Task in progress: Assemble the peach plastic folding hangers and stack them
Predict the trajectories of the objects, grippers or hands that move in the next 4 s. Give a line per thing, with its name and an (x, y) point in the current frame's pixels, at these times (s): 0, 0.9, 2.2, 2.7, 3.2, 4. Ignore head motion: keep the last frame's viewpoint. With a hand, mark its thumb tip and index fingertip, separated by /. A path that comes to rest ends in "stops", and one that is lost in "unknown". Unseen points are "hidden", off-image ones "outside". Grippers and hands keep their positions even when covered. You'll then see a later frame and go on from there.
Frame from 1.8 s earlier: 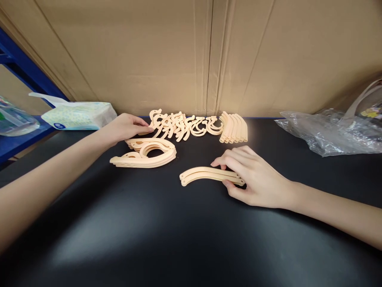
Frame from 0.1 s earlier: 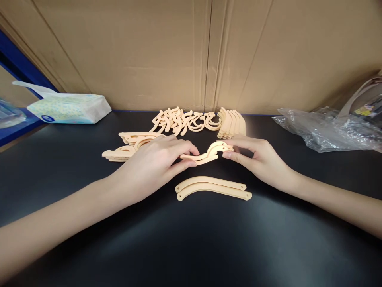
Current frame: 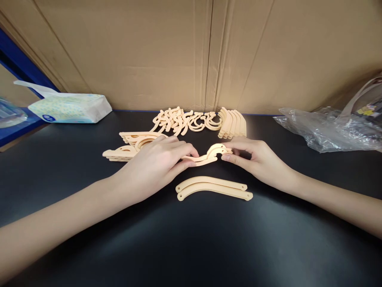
left hand: (196, 161)/(195, 160) (193, 162)/(195, 161) (188, 160)/(196, 159) (193, 161)/(196, 157) (187, 134)/(185, 134) (195, 125)/(192, 127)
right hand: (223, 156)/(217, 156) (222, 155)/(214, 149) (223, 158)/(219, 157) (224, 157)/(221, 155) (225, 155)/(220, 154) (227, 156)/(222, 157)

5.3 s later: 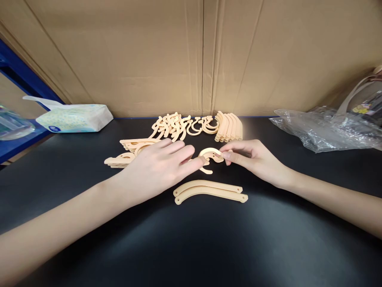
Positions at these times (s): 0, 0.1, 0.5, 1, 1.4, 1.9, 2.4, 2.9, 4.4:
long curved peach hanger arm: (211, 191) (211, 191) (211, 191) (213, 196) (217, 205) (164, 188) (180, 179) (191, 181) (198, 180)
peach hanger hook: (209, 155) (208, 158) (218, 145) (224, 144) (223, 144) (226, 144) (227, 146) (221, 153) (225, 155)
left hand: (189, 159)/(198, 161) (187, 162)/(197, 163) (189, 186)/(182, 190) (191, 210)/(181, 201) (191, 196)/(183, 198) (173, 144)/(181, 156) (192, 178)/(185, 186) (194, 186)/(177, 196) (197, 188)/(193, 192)
right hand: (221, 154)/(220, 160) (219, 161)/(221, 167) (224, 154)/(225, 162) (223, 156)/(225, 161) (223, 157)/(225, 163) (224, 158)/(226, 159) (223, 159)/(223, 151) (216, 166)/(218, 158) (221, 166)/(223, 154)

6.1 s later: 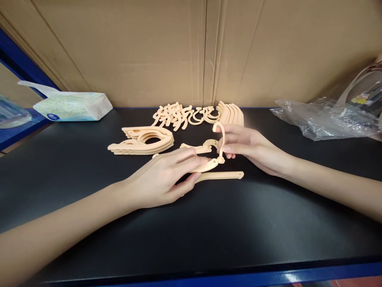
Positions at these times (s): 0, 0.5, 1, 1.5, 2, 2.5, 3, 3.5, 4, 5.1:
long curved peach hanger arm: (202, 168) (203, 167) (204, 166) (205, 166) (205, 167) (206, 166) (205, 165) (205, 164) (205, 164) (201, 161)
peach hanger hook: (222, 140) (221, 139) (221, 138) (221, 139) (221, 139) (220, 138) (220, 137) (221, 137) (221, 136) (221, 132)
left hand: (197, 173)/(210, 166) (201, 171)/(211, 159) (201, 166)/(210, 158) (201, 166)/(212, 159) (203, 169)/(213, 159) (202, 170)/(212, 160) (200, 171)/(210, 159) (200, 170)/(209, 157) (201, 170)/(209, 156) (197, 165)/(204, 153)

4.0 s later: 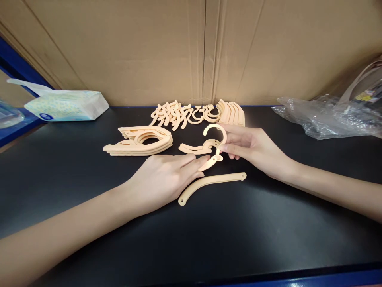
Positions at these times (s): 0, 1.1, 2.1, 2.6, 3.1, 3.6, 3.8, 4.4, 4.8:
long curved peach hanger arm: (206, 166) (202, 162) (165, 182) (160, 180) (163, 184) (161, 188) stops
long curved peach hanger arm: (211, 180) (211, 180) (207, 173) (220, 168) (218, 166) (214, 168) (208, 174) (208, 180) (209, 175)
peach hanger hook: (222, 136) (222, 132) (191, 134) (189, 137) (194, 138) (194, 141) (197, 143) (199, 140) (198, 140)
left hand: (201, 172)/(209, 158) (197, 167)/(205, 154) (189, 155)/(193, 164) (191, 148)/(190, 165) (195, 154)/(197, 168) (197, 162)/(198, 166) (198, 166)/(199, 171) (197, 170)/(204, 170) (196, 170)/(205, 170)
right hand: (217, 148)/(211, 127) (218, 148)/(213, 124) (218, 168)/(211, 173) (213, 174)/(236, 178) (215, 170)/(221, 166) (214, 171)/(223, 167) (215, 174)/(218, 168) (214, 185)/(217, 174) (214, 178)/(216, 170)

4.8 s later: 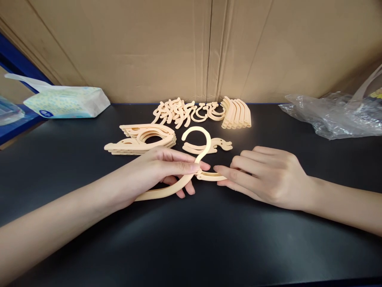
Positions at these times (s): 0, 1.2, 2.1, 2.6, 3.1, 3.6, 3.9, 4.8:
long curved peach hanger arm: (165, 192) (166, 192) (180, 183) (180, 185) (130, 171) (134, 162) (135, 160) (147, 170)
long curved peach hanger arm: (216, 177) (217, 180) (218, 181) (219, 181) (228, 172) (227, 163) (225, 162) (223, 165)
peach hanger hook: (205, 140) (206, 143) (213, 144) (214, 145) (214, 153) (221, 149) (219, 149) (210, 160)
left hand: (203, 171)/(212, 171) (203, 173)/(210, 174) (205, 170)/(204, 190) (205, 171)/(204, 191) (202, 175)/(189, 188) (209, 188)/(205, 179) (210, 194)/(206, 177) (211, 204)/(228, 188)
right hand: (222, 180)/(223, 171) (222, 184)/(223, 173) (222, 189)/(224, 178) (223, 189)/(225, 180) (219, 185)/(226, 167) (228, 187)/(234, 138) (229, 179)/(221, 164) (229, 180)/(215, 162)

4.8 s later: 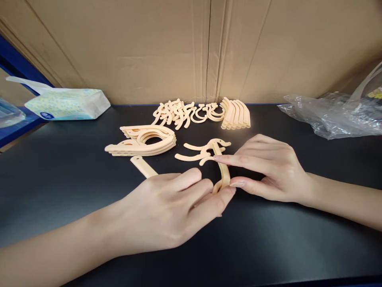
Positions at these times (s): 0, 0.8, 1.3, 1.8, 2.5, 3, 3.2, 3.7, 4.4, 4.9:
long curved peach hanger arm: (148, 171) (245, 185) (239, 168) (237, 167) (222, 159) (219, 169) (224, 170) (221, 184) (234, 197) (233, 181)
long curved peach hanger arm: (223, 165) (224, 146) (230, 133) (224, 139) (231, 134) (335, 107) (311, 156) (289, 150) (265, 139) (268, 129)
peach hanger hook: (210, 160) (227, 157) (234, 143) (231, 148) (230, 138) (301, 122) (286, 122) (275, 125) (239, 163) (243, 158)
short notched peach hanger end piece: (198, 157) (198, 157) (205, 154) (197, 155) (194, 156) (192, 156) (193, 157) (191, 191) (186, 212) (186, 206)
left hand: (211, 204)/(228, 188) (209, 204)/(245, 197) (210, 188)/(212, 156) (190, 170)/(196, 161) (179, 159)/(194, 150) (175, 157)/(194, 146) (178, 159)/(195, 150) (212, 195)/(207, 174) (204, 194)/(206, 201) (193, 179)/(198, 185)
right hand: (229, 181)/(215, 162) (234, 151)/(231, 154) (248, 139)/(232, 138) (238, 140)/(228, 145) (225, 164)/(228, 163) (224, 173)/(228, 170) (224, 174)/(226, 169) (225, 191)/(223, 182) (277, 267)/(239, 194) (278, 133)/(257, 125)

